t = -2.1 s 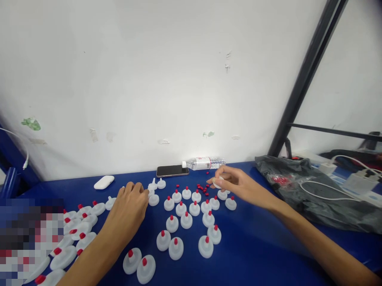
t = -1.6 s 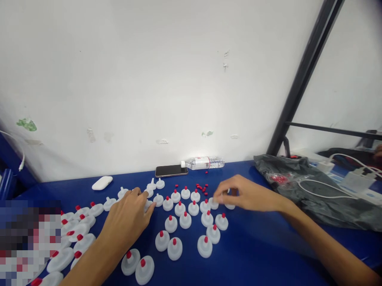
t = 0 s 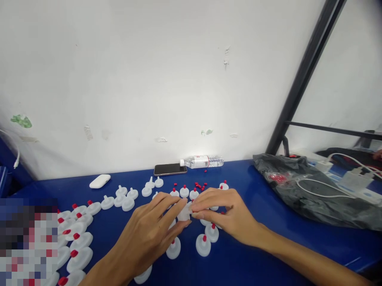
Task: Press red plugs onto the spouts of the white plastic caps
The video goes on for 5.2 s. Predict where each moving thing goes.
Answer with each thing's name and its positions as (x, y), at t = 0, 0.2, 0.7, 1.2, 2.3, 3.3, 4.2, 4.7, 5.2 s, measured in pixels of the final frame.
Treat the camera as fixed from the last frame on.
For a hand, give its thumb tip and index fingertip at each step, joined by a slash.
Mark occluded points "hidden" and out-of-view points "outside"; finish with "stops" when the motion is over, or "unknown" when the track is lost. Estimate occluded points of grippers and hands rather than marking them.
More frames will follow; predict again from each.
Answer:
white plastic spout cap: (184, 212) (189, 212) (209, 185) (210, 180) (210, 196) stops
white plastic spout cap: (155, 199) (155, 199) (155, 199) (158, 202) (160, 194) (177, 206) (189, 216) (170, 201) (156, 209)
small red plug: hidden hidden hidden hidden hidden hidden (193, 227) (176, 197) (168, 200)
left hand: (184, 217)/(189, 206) (179, 216)/(188, 203) (155, 190)/(157, 181) (156, 203)/(160, 198) (164, 197)/(166, 184) (178, 209)/(183, 196) (176, 217)/(190, 208) (168, 200)/(174, 187) (152, 196)/(157, 189)
right hand: (195, 216)/(190, 214) (196, 226)/(186, 190) (211, 191)/(203, 179) (209, 184)/(207, 179) (211, 188)/(209, 191) (190, 206)/(189, 208) (189, 240)/(176, 212) (193, 198)/(186, 183) (206, 180)/(200, 177)

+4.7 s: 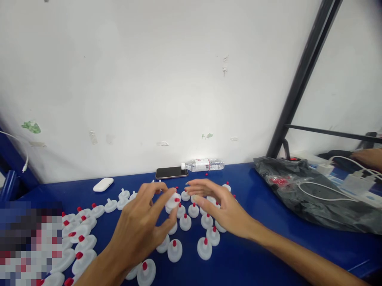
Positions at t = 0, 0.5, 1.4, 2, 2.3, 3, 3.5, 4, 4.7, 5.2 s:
white plastic spout cap: (173, 203) (157, 212) stops
white plastic spout cap: hidden hidden (151, 201) (165, 194) (170, 198) (180, 207) (180, 209) (188, 212) (190, 219) (190, 214)
small red plug: hidden hidden hidden hidden hidden (195, 201) (194, 206) (196, 212) stops
small red plug: (177, 200) (171, 202) (159, 207) stops
left hand: (170, 203)/(176, 190) (154, 199)/(158, 192) (152, 202)/(153, 195) (169, 198)/(171, 185) (174, 203)/(175, 186) (181, 210)/(183, 196) (179, 209)/(186, 194) (182, 223)/(190, 211) (184, 225)/(192, 213) (191, 224)/(195, 211)
right hand: (194, 200)/(187, 187) (207, 183)/(201, 181) (207, 199)/(206, 202) (210, 200)/(206, 204) (208, 200)/(200, 201) (196, 207)/(198, 206) (192, 210)/(192, 208) (200, 213)/(192, 215) (200, 215)/(200, 234) (210, 210)/(193, 217)

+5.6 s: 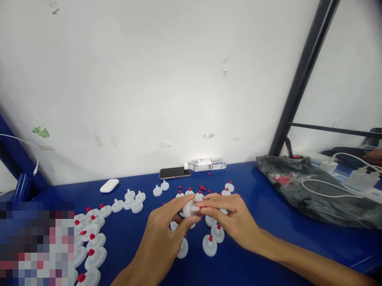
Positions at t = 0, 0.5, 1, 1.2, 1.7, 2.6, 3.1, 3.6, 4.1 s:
white plastic spout cap: (189, 209) (192, 209) (197, 221) (197, 220) (162, 194) hidden hidden (155, 217) hidden
white plastic spout cap: (158, 191) (158, 191) (158, 191) (158, 191) hidden hidden hidden hidden (165, 184)
small red plug: (201, 208) (198, 219) (202, 230) (201, 229) (168, 190) hidden hidden hidden hidden
left hand: (198, 216)/(199, 199) (208, 226)/(198, 190) (218, 236)/(219, 209) (215, 233)/(217, 207) (170, 195)/(170, 192) (168, 203)/(173, 198) (163, 189)/(166, 183) (163, 194)/(159, 189) (168, 185)/(165, 178)
right hand: (202, 210)/(197, 219) (197, 222)/(199, 195) (199, 243)/(187, 206) (198, 239)/(187, 207) (208, 186)/(201, 187) (202, 214)/(188, 192) (200, 202)/(188, 187) (187, 183)/(187, 191) (213, 195)/(212, 192)

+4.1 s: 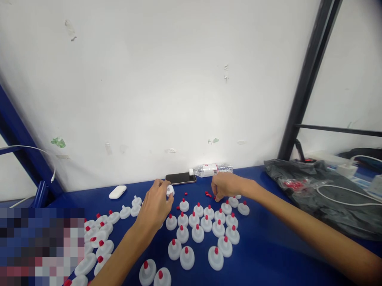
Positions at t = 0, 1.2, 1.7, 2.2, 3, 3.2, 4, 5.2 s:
white plastic spout cap: (170, 191) (184, 195) (190, 195) (189, 189) (198, 201) stops
white plastic cap with red plug: (184, 206) hidden hidden hidden (186, 204) (181, 195) (172, 193) hidden
left hand: (173, 192)/(170, 184) (185, 198)/(184, 191) (189, 197)/(192, 187) (186, 194)/(188, 180) (187, 200)/(185, 199) (184, 189)/(183, 190) (178, 193)/(175, 189) (179, 196)/(177, 188)
right hand: (219, 201)/(218, 198) (187, 193)/(189, 193) (191, 206)/(180, 196) (186, 194)/(180, 185) (193, 197)/(194, 202) (201, 183)/(200, 185) (217, 189)/(215, 193) (214, 184)/(216, 180)

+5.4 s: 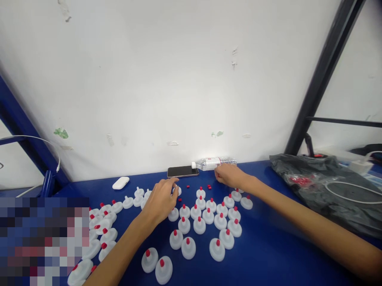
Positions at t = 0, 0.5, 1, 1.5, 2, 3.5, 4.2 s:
white plastic spout cap: (177, 191) (179, 186) (185, 186) (185, 186) hidden (189, 196) (190, 197)
white plastic spout cap: hidden hidden (146, 204) (146, 204) (146, 204) hidden (154, 193)
small red plug: hidden hidden hidden (191, 183) hidden (190, 189) (189, 191)
left hand: (182, 188)/(179, 181) (182, 182)/(179, 182) (192, 185)/(189, 178) (193, 186)/(190, 179) (195, 182)/(194, 181) (154, 187)/(147, 188) (156, 192)/(148, 193)
right hand: (215, 180)/(218, 178) (208, 181)/(208, 181) (193, 177)/(193, 177) (189, 187)/(188, 186) (190, 185)/(186, 183) (188, 194)/(187, 194) (193, 179)/(188, 180)

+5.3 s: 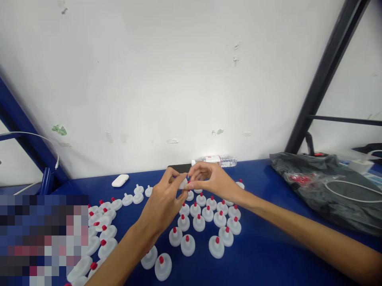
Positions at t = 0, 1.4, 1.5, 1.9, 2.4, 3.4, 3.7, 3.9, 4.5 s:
white plastic spout cap: (183, 184) (224, 190) (224, 190) (224, 190) (224, 190) hidden hidden hidden hidden
white plastic spout cap: (149, 191) (164, 193) (164, 192) (165, 192) (174, 183) (191, 182) (196, 182) (193, 182) (190, 183)
small red plug: hidden (209, 185) (209, 185) (205, 182) (197, 178) hidden hidden hidden hidden
left hand: (184, 185)/(189, 176) (166, 191)/(162, 186) (167, 192)/(163, 185) (169, 195)/(165, 189) (177, 184)/(175, 176) (193, 183)/(198, 174) (197, 184)/(197, 176) (196, 186)/(195, 173) (199, 186)/(192, 180)
right hand: (187, 188)/(188, 178) (219, 185)/(221, 185) (213, 182)/(214, 181) (210, 188)/(212, 190) (195, 181)/(194, 182) (190, 184)/(187, 182) (190, 189)/(188, 187) (190, 192)/(187, 188) (190, 190)/(187, 190)

